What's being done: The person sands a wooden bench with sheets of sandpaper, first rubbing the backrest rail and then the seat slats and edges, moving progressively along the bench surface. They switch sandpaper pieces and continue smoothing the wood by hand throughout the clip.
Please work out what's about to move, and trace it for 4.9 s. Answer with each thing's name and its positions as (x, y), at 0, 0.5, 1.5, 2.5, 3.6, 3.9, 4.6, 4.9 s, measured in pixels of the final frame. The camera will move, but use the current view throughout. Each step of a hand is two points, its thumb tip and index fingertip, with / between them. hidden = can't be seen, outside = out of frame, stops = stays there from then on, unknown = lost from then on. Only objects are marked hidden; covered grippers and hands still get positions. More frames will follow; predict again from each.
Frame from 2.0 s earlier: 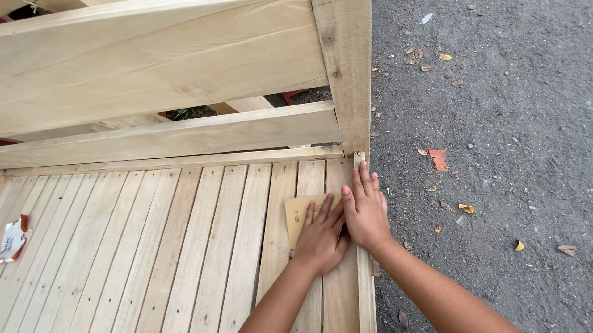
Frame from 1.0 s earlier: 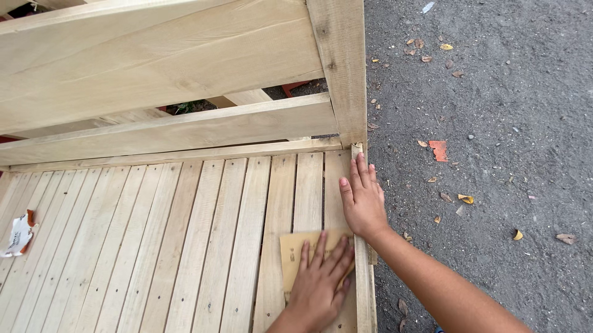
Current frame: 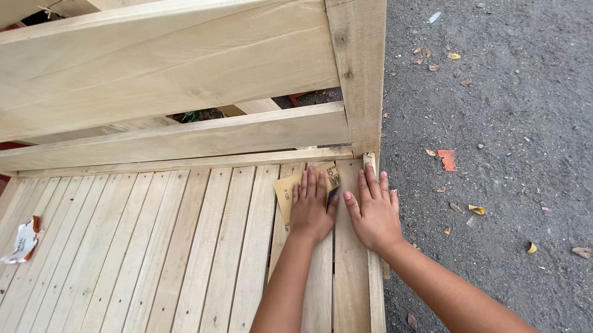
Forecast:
tan and black sandpaper sheet: (308, 195) (306, 261) (293, 201) (300, 302) (324, 254) (323, 315) (324, 309) (324, 214)
left hand: (344, 188)/(323, 161) (346, 263)/(328, 223) (332, 179)/(308, 155) (341, 314)/(336, 271) (367, 257)/(362, 216) (364, 323)/(368, 284) (366, 314)/(368, 271) (364, 206)/(355, 168)
right hand: (339, 186)/(360, 160) (339, 189)/(360, 163) (339, 184)/(360, 159) (337, 177)/(356, 153) (344, 197)/(355, 166) stops

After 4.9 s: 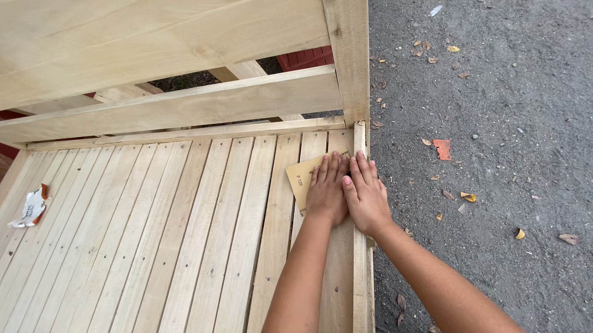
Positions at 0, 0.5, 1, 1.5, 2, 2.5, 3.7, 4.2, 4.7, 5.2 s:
tan and black sandpaper sheet: (318, 182) (316, 218) (312, 280) (320, 179) (316, 208) (313, 264) (325, 201) (338, 190) (343, 197) (342, 223)
left hand: (355, 175)/(348, 140) (359, 216)/(354, 180) (354, 290)/(355, 249) (361, 181)/(355, 145) (358, 204)/(357, 175) (354, 270)/(356, 229) (361, 178)/(355, 154) (360, 162)/(356, 149) (370, 184)/(355, 159) (381, 219)/(361, 184)
right hand: (336, 163)/(348, 139) (336, 166)/(349, 142) (336, 169)/(349, 146) (334, 167)/(348, 141) (337, 169)/(354, 143) (337, 171)/(354, 145) (343, 151)/(353, 127) (403, 161)/(405, 148) (395, 166)/(397, 151) (418, 170)/(420, 152)

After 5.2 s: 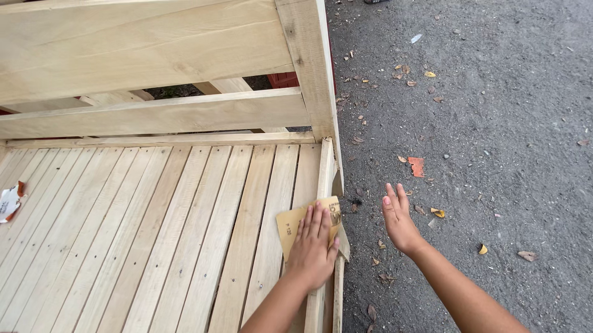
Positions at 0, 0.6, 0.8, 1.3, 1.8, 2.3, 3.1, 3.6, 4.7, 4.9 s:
tan and black sandpaper sheet: (309, 231) (310, 228) (311, 192) (311, 198) (303, 270) (313, 175) (290, 212) (288, 198) (289, 273) (288, 227)
left hand: (344, 229)/(328, 197) (342, 232)/(327, 197) (345, 190)/(327, 161) (344, 192)/(327, 162) (335, 282)/(319, 243) (346, 169)/(329, 141) (318, 216)/(317, 190) (319, 199)/(318, 172) (316, 284)/(321, 261) (319, 233)/(320, 208)
right hand: (378, 186)/(383, 170) (378, 188)/(382, 174) (384, 192)/(389, 178) (390, 184)/(392, 171) (373, 189)/(376, 176) (385, 195)/(387, 180) (315, 181)/(322, 162) (303, 166)/(318, 146) (310, 171)/(319, 151) (309, 177)/(320, 157)

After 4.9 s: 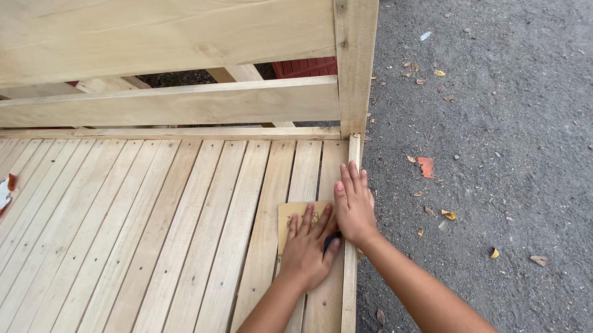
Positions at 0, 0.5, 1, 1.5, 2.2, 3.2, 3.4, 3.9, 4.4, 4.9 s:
tan and black sandpaper sheet: (307, 229) (293, 259) (296, 170) (295, 206) (288, 216) (302, 198) (302, 274) (308, 205) (315, 168) (304, 212)
left hand: (342, 237)/(341, 210) (321, 280)/(322, 242) (328, 173)/(316, 147) (328, 209)/(320, 180) (318, 216)/(311, 187) (332, 204)/(327, 174) (330, 288)/(331, 252) (340, 222)/(338, 191) (342, 184)/(340, 149) (336, 219)/(336, 189)
right hand: (333, 176)/(342, 156) (318, 195)/(332, 169) (323, 191)/(335, 167) (322, 196)/(333, 173) (322, 195)/(333, 173) (326, 191)/(335, 168) (330, 188)/(340, 167) stops

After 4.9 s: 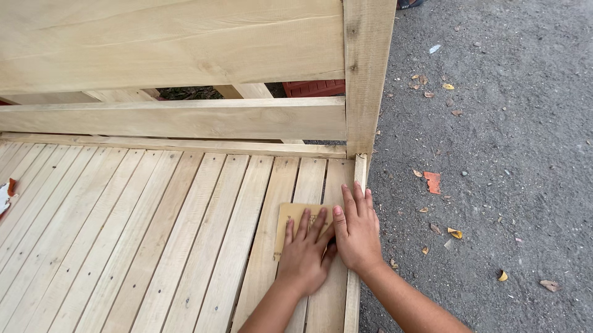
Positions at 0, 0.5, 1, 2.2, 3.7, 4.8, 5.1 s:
tan and black sandpaper sheet: (307, 232) (304, 249) (415, 214) (360, 204) (360, 200) (361, 204) (355, 226)
left hand: (339, 241)/(340, 209) (327, 242)/(321, 217) (349, 218)/(339, 203) (336, 205)/(322, 181) (339, 202)/(328, 178) stops
right hand: (335, 206)/(346, 184) (336, 203)/(348, 174) (405, 211)/(397, 216) (353, 195)/(349, 185) (360, 186)/(333, 194) (361, 195)/(334, 202) (355, 210)/(350, 201)

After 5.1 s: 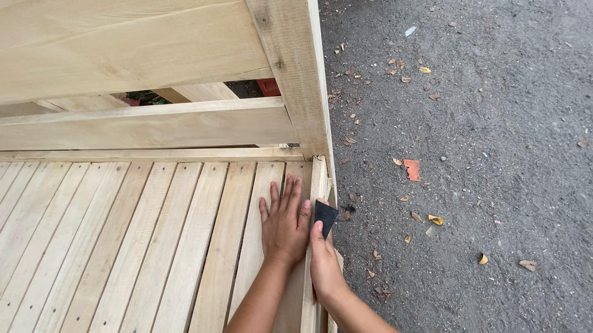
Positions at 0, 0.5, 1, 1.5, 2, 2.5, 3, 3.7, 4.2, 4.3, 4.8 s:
tan and black sandpaper sheet: (324, 227) (332, 202) (334, 194) (336, 213) (336, 199) (337, 216) (337, 211) (335, 203) (332, 210) (332, 219) (334, 196)
right hand: (322, 210)/(320, 199) (330, 193)/(302, 200) (332, 183)/(306, 190) (336, 183)/(312, 180) (334, 181)/(308, 187) (341, 185)/(318, 193) (341, 187)/(322, 195) (331, 183)/(310, 190) (330, 185)/(308, 192) (328, 187)/(308, 190) (329, 192)/(304, 198)

